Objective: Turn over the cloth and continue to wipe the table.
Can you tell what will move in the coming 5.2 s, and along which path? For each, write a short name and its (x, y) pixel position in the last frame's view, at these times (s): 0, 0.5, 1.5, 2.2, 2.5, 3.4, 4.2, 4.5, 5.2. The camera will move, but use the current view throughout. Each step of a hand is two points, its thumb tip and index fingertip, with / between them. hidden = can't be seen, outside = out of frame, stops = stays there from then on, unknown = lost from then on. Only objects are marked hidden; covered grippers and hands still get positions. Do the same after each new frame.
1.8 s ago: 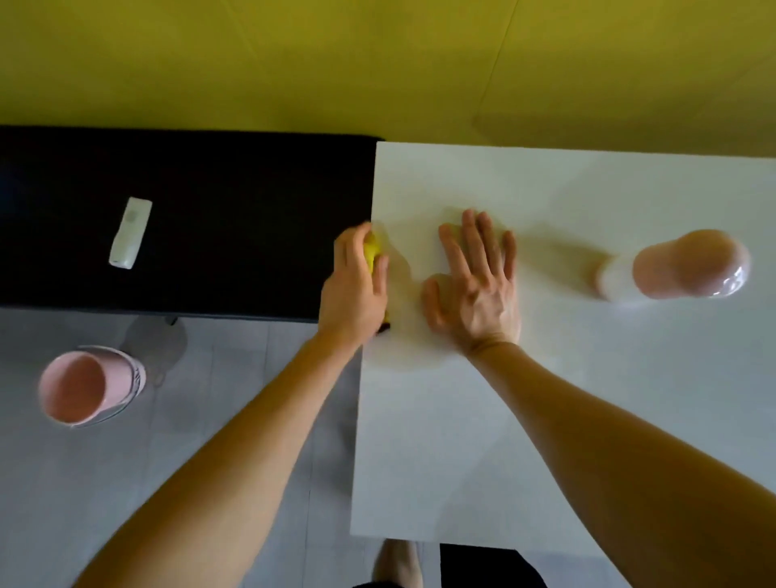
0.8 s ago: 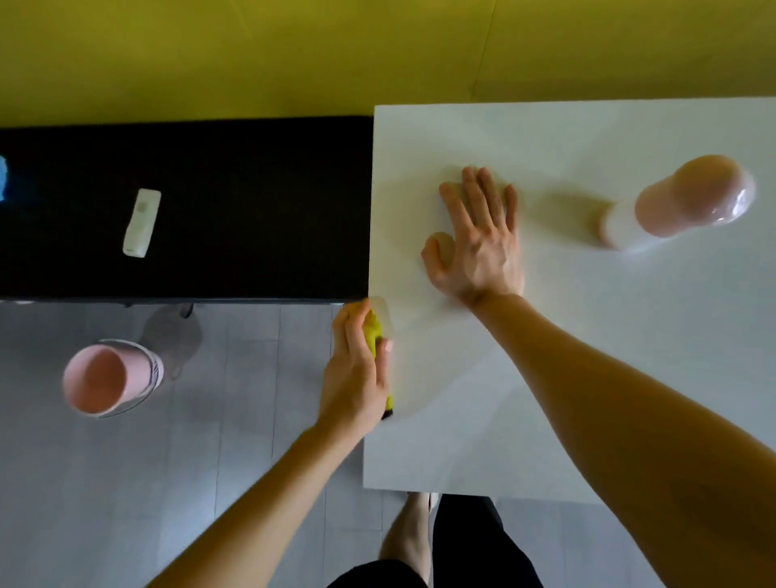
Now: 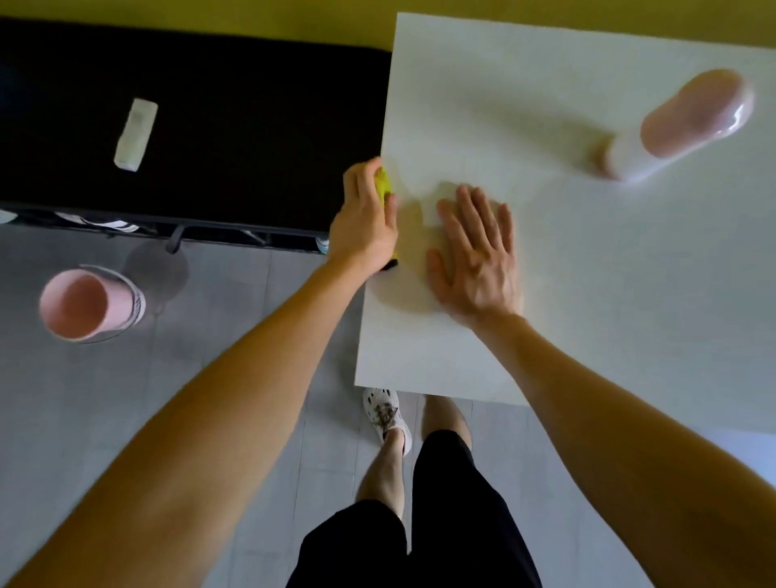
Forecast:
yellow and dark gray cleaning cloth: (383, 192) (380, 216) (376, 204) (456, 67) (456, 71) (441, 47) (456, 45) (487, 55) (539, 65)
left hand: (392, 193)/(373, 161) (387, 214)/(371, 185) (384, 198)/(367, 170) (423, 57)/(403, 28) (410, 111)/(386, 84) (404, 128)/(384, 91) (419, 123)/(387, 93) (421, 124)/(387, 91) (421, 129)/(410, 91)
right hand: (435, 244)/(452, 199) (439, 244)/(455, 200) (452, 152)/(465, 116) (478, 53)/(496, 14) (448, 79)/(477, 19) (428, 17)/(448, 23) (460, 15)/(468, 26) (485, 21)/(489, 31) (530, 17)/(536, 41)

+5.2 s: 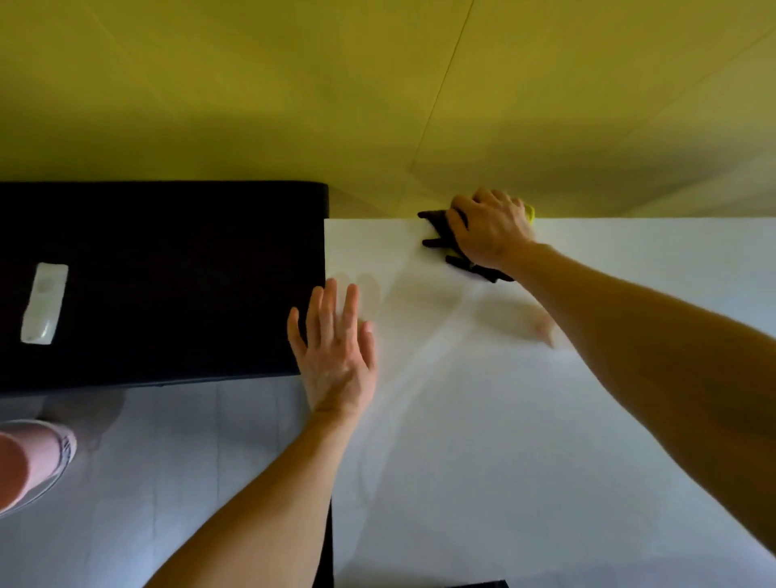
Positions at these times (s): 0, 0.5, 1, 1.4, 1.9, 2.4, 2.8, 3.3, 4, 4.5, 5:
yellow and dark gray cleaning cloth: (461, 241) (397, 242) (523, 241) (626, 239) (635, 239) (668, 240) (530, 238) (512, 242) (556, 238) (538, 241) (438, 243)
pink and white bottle with rounded cap: (552, 330) (552, 330) (552, 330) (552, 330) (721, 417) (635, 367) (550, 366) (536, 378) stops
left hand: (363, 321)/(347, 286) (356, 322)/(357, 292) (509, 339)/(493, 305) (601, 364)/(614, 304) (710, 450)/(710, 365) (622, 393)/(629, 331) (556, 388)/(536, 342) (458, 395)/(452, 295) (448, 395)/(433, 272) stops
right hand: (447, 209)/(455, 215) (394, 228)/(397, 216) (511, 224)/(507, 213) (629, 230)/(621, 212) (639, 227)/(631, 212) (658, 244)/(660, 211) (524, 241)/(534, 205) (501, 240)/(506, 208) (545, 224)/(543, 213) (526, 223)/(524, 213) (425, 231)/(419, 216)

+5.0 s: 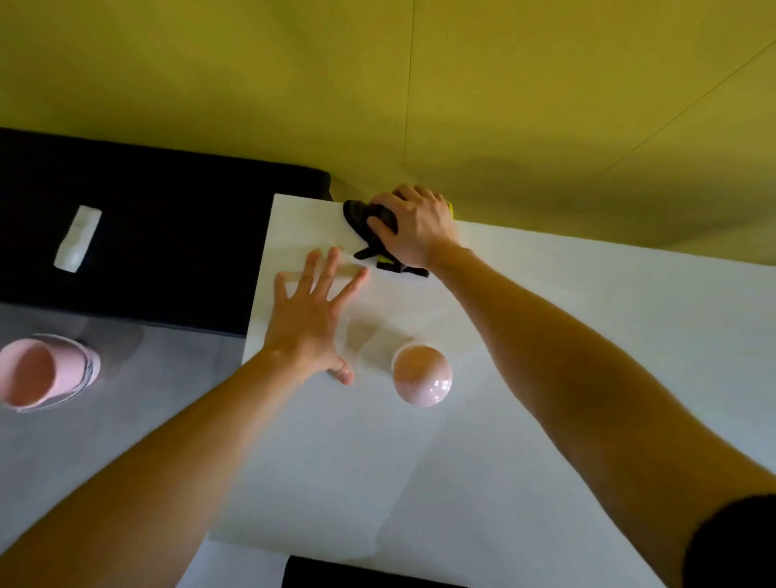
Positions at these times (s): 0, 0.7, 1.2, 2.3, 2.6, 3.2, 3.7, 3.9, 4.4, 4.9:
yellow and dark gray cleaning cloth: (383, 234) (474, 246) (673, 274) (571, 259) (669, 267) (727, 274) (657, 269) (717, 272) (655, 269) (571, 256)
left hand: (364, 378)/(363, 256) (406, 442)/(386, 430) (552, 327)/(537, 290) (530, 327)/(510, 291) (530, 327)/(516, 289) (528, 328)/(515, 290) (531, 328)/(517, 289) (531, 327)/(516, 288) (534, 327)/(521, 289) (543, 330)/(547, 299)
right hand: (367, 219)/(372, 206) (465, 238)/(467, 222) (671, 255)/(669, 249) (570, 246)/(567, 234) (653, 245)/(668, 259) (722, 250)/(723, 259) (651, 249)/(650, 242) (713, 251)/(713, 255) (655, 250)/(654, 242) (570, 241)/(569, 240)

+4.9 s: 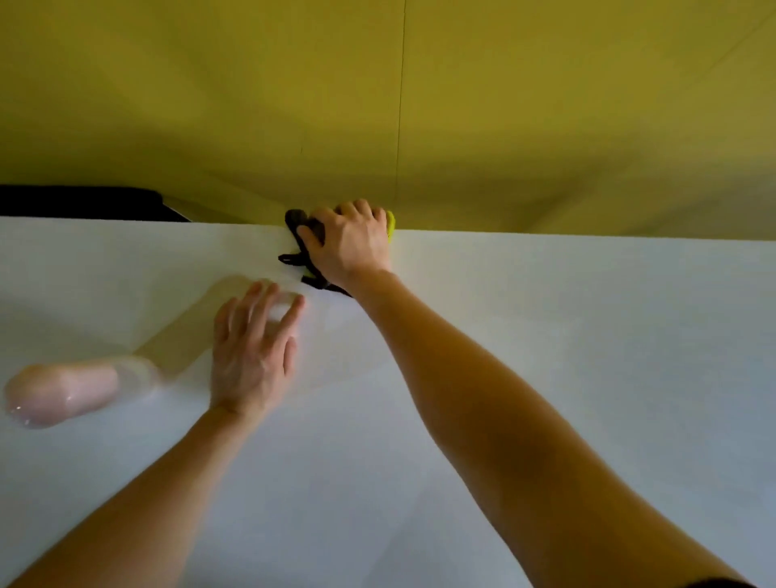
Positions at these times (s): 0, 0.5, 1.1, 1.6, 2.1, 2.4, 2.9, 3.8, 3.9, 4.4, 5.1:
yellow and dark gray cleaning cloth: (316, 246) (579, 248) (629, 252) (587, 253) (473, 253) (629, 245) (629, 255) (705, 251) (592, 254) (772, 250) (717, 255)
left hand: (284, 326)/(292, 293) (457, 320)/(449, 285) (457, 320)/(446, 285) (458, 321)/(449, 285) (458, 318)/(449, 284) (459, 318)/(448, 283) (461, 318)/(451, 284) (607, 335)/(601, 295) (604, 334)/(592, 298) (605, 335)/(596, 296) (613, 334)/(602, 296)
right hand: (301, 230)/(318, 229) (570, 226)/(578, 237) (623, 228)/(628, 235) (580, 230)/(583, 227) (467, 234)/(473, 232) (630, 223)/(631, 236) (625, 232)/(626, 228) (696, 223)/(702, 242) (597, 232)/(601, 243) outside/(769, 239) (721, 227)/(718, 237)

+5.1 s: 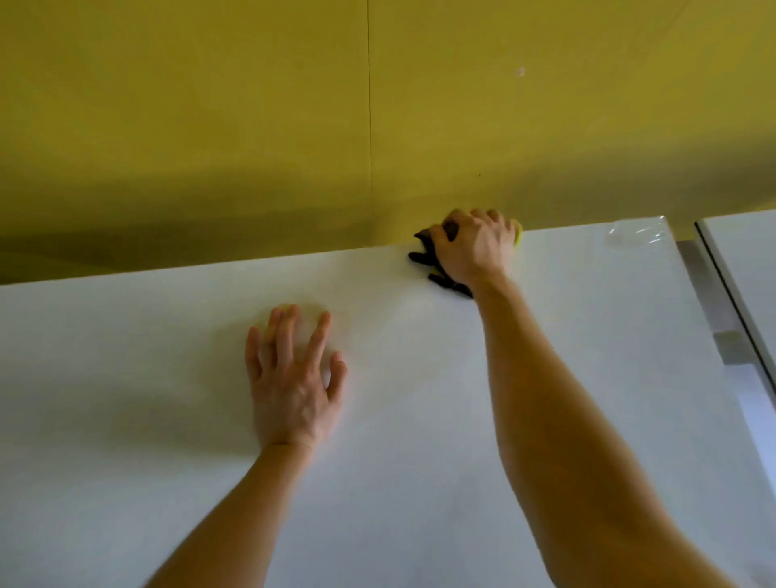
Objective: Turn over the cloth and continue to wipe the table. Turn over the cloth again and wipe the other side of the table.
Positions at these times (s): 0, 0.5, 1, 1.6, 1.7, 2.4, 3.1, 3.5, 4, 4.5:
yellow and dark gray cleaning cloth: (444, 255) (515, 248) (448, 257) (551, 243) (585, 244) (524, 251) (635, 252) (561, 243) (692, 212) outside
left hand: (332, 349)/(321, 312) (332, 347)/(319, 309) (330, 346)/(318, 309) (457, 327)/(436, 296) (458, 325)/(437, 294) (477, 330)/(458, 288) (560, 381)/(595, 279) (559, 378)/(597, 280) (556, 376)/(599, 280) outside
right hand: (430, 229)/(446, 238) (507, 226)/(517, 227) (437, 239)/(443, 234) (545, 223)/(546, 226) (589, 216)/(589, 223) (520, 221)/(526, 230) (644, 235)/(661, 226) (559, 217)/(556, 228) (721, 175)/(708, 206) outside

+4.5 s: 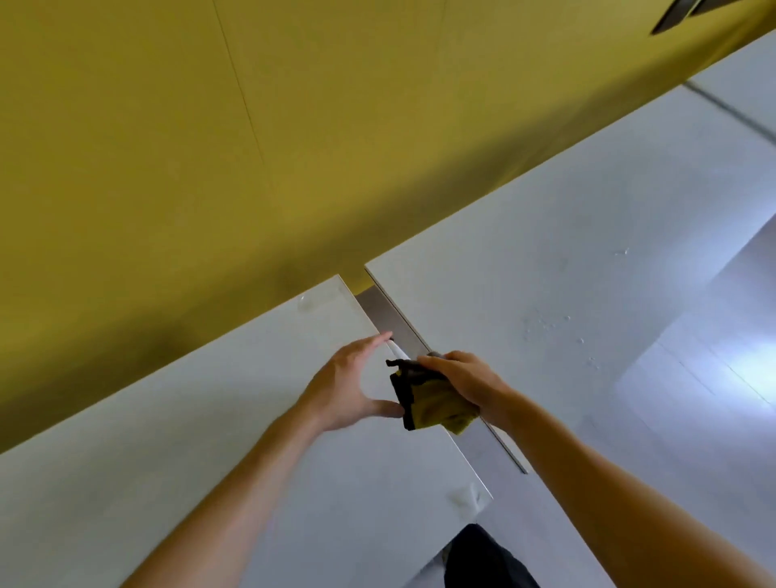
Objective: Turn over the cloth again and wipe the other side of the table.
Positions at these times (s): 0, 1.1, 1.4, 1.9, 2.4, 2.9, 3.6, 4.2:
yellow and dark gray cleaning cloth: (434, 398) (550, 356) (537, 366) (590, 309) (584, 316) (533, 336) (487, 355) (465, 275)
left hand: (401, 408)/(388, 336) (539, 380)/(481, 365) (488, 403)/(462, 338) (478, 390)/(466, 305) (486, 390)/(470, 302) (486, 389)/(472, 302) (447, 355)/(408, 286) (435, 343)/(391, 277)
right hand: (414, 357)/(426, 369) (605, 343)/(600, 324) (530, 371)/(524, 329) (567, 305)/(581, 287) (564, 317)/(569, 292) (520, 346)/(504, 313) (481, 370)/(454, 343) (449, 286)/(437, 259)

